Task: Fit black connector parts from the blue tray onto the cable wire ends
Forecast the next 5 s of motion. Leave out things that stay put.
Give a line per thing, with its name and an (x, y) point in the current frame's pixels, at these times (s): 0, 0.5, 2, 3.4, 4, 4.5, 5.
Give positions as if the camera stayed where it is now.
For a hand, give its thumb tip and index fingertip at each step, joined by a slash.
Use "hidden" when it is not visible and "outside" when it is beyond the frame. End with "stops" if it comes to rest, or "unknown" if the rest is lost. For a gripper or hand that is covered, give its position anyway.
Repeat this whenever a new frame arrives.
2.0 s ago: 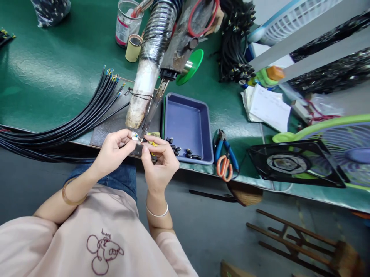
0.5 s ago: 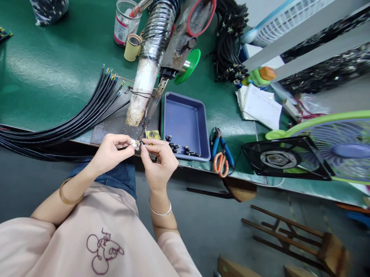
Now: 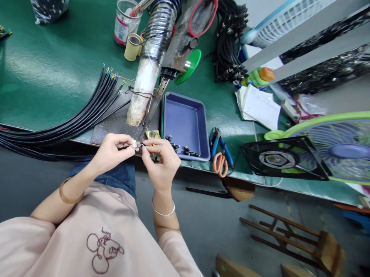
black cable with coloured wire ends: (123, 147) (123, 148) (124, 144) (125, 143) (123, 145) (124, 142) (124, 139)
small black connector: (142, 144) (141, 145) (143, 142) (143, 140) (142, 144) (144, 140) (144, 137)
thin silver solder wire: hidden hidden hidden hidden (143, 132) (153, 125) (152, 125)
left hand: (136, 149)/(132, 156) (135, 151)/(134, 156) (136, 144)/(133, 150) (137, 144)/(132, 150) (137, 145)/(130, 153) (137, 141)/(131, 149) (138, 138)/(135, 144)
right hand: (143, 147)/(141, 152) (143, 147)/(143, 154) (143, 146)/(141, 150) (143, 144)/(141, 147) (151, 150)/(149, 150) (144, 146)/(143, 150) (143, 141)/(143, 146)

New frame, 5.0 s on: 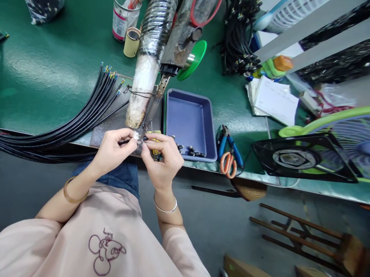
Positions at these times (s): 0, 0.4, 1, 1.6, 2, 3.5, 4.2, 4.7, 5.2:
black cable with coloured wire ends: (123, 142) (123, 142) (124, 144) (122, 143) (124, 147) (119, 155) (120, 156) (119, 154) (118, 153)
small black connector: (145, 138) (145, 139) (144, 140) (144, 141) (145, 146) (146, 153) (145, 155) (147, 155) (142, 153)
thin silver solder wire: (152, 126) (151, 127) (152, 127) (152, 128) (161, 123) (159, 127) stops
left hand: (137, 140)/(135, 147) (136, 140)/(134, 146) (137, 142)/(134, 149) (137, 141)/(131, 148) (136, 146)/(132, 155) (135, 156)/(134, 159) (136, 159)/(135, 163) (135, 155)/(133, 159) (133, 153)/(131, 157)
right hand: (143, 144)/(143, 148) (144, 145)/(144, 150) (144, 144)/(142, 149) (142, 147)/(142, 153) (154, 146)/(152, 144) (147, 156)/(140, 149) (144, 157)/(138, 152) (145, 158)/(139, 149) (144, 158)/(137, 151)

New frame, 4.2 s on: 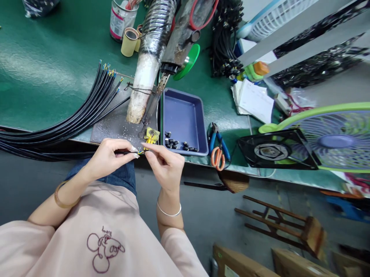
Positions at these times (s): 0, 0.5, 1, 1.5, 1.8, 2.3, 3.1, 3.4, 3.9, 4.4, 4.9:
black cable with coloured wire ends: (121, 152) (121, 150) (120, 148) (121, 151) (121, 148) (120, 147) (121, 144) (122, 140) (121, 138) (121, 138) (122, 142)
small black connector: (146, 149) (148, 150) (143, 148) (147, 148) (146, 145) (145, 144) (144, 140) (145, 135) (145, 132) (146, 134) (145, 140)
thin silver solder wire: (159, 123) (159, 124) (159, 124) (159, 124) (155, 124) (153, 128) (151, 127) (152, 124) (152, 124) (152, 123) (161, 120)
left hand: (137, 154)/(136, 158) (136, 150)/(134, 154) (134, 148)/(132, 152) (136, 151)/(135, 155) (134, 147)/(134, 151) (133, 146)/(132, 150) (137, 145)/(141, 147) (137, 140)/(140, 144) (140, 138)/(140, 139) (138, 138)/(140, 139) (135, 144)/(139, 146)
right hand: (144, 151)/(138, 148) (146, 152)/(140, 143) (144, 152)/(138, 146) (147, 147)/(142, 143) (144, 146)/(140, 145) (164, 150)/(168, 145) (145, 145)/(145, 149) (146, 142)/(146, 147) (145, 138)/(144, 142) (145, 142)/(144, 147) (160, 142)/(160, 142)

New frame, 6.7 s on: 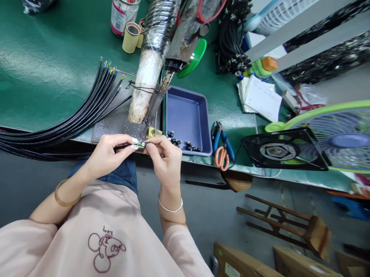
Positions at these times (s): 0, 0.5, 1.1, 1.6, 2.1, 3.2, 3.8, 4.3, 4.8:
black cable with coloured wire ends: (122, 146) (122, 144) (124, 140) (124, 139) (122, 141) (120, 151) (120, 149) (124, 147) (125, 141)
small black connector: (147, 143) (147, 142) (147, 137) (147, 136) (145, 138) (145, 145) (144, 148) (145, 146) (147, 140)
left hand: (136, 146)/(139, 150) (136, 145)/(140, 146) (136, 139)/(140, 141) (137, 138)/(140, 140) (136, 140)/(139, 141) (136, 150)/(138, 154) (131, 151)/(133, 157) (136, 149)/(134, 154) (138, 143)/(136, 147)
right hand: (146, 142)/(143, 149) (169, 147)/(173, 141) (147, 143)/(147, 150) (146, 142)/(147, 147) (145, 146)/(145, 152) (145, 144)/(143, 149) (142, 147)/(139, 151) (146, 148)/(143, 146) (149, 147)/(147, 147)

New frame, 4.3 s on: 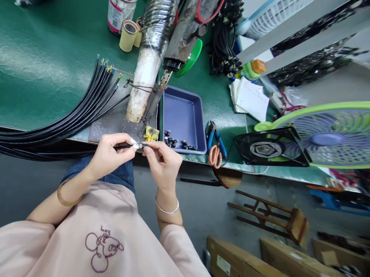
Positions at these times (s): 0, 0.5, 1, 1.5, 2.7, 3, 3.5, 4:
black cable with coloured wire ends: (122, 146) (123, 141) (124, 136) (123, 136) (122, 145) (121, 149) (131, 149) (123, 152)
small black connector: (143, 145) (145, 139) (145, 134) (144, 135) (143, 145) (144, 148) (141, 145) (144, 147)
thin silver solder wire: (156, 126) (155, 122) (153, 119) (151, 123) (164, 130) (156, 129) (152, 128) (152, 127)
left hand: (134, 148)/(132, 153) (136, 142)/(134, 146) (135, 136)/(136, 141) (135, 136)/(135, 141) (133, 146)/(134, 150) (134, 149)/(136, 154) (133, 150)/(135, 152) (133, 151)/(136, 155)
right hand: (144, 147)/(141, 145) (147, 146)/(145, 146) (144, 140)/(142, 144) (143, 141)/(141, 144) (179, 169)/(167, 160) (147, 146)/(141, 145) (138, 151)/(136, 153) (143, 148)/(142, 152)

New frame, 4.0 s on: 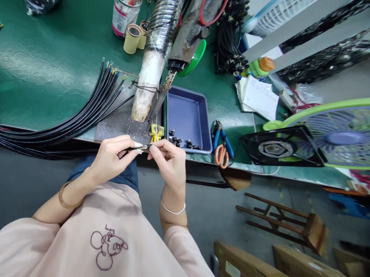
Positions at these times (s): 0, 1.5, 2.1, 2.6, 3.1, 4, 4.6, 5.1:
black cable with coloured wire ends: (128, 150) (126, 142) (126, 138) (126, 138) (126, 137) (126, 137) (125, 140) (128, 167)
small black connector: (149, 145) (150, 140) (150, 132) (150, 132) (150, 131) (150, 130) (149, 135) (144, 174)
left hand: (138, 149)/(141, 153) (142, 142)/(143, 147) (141, 137)/(144, 141) (141, 136)/(145, 140) (141, 136)/(144, 140) (142, 136)/(143, 141) (142, 139)/(142, 144) (134, 171)/(138, 178)
right hand: (148, 146)/(147, 151) (168, 145)/(171, 135) (150, 139)/(150, 143) (151, 138)/(150, 143) (149, 137)/(148, 140) (149, 136)/(148, 141) (149, 141)/(149, 146) unknown

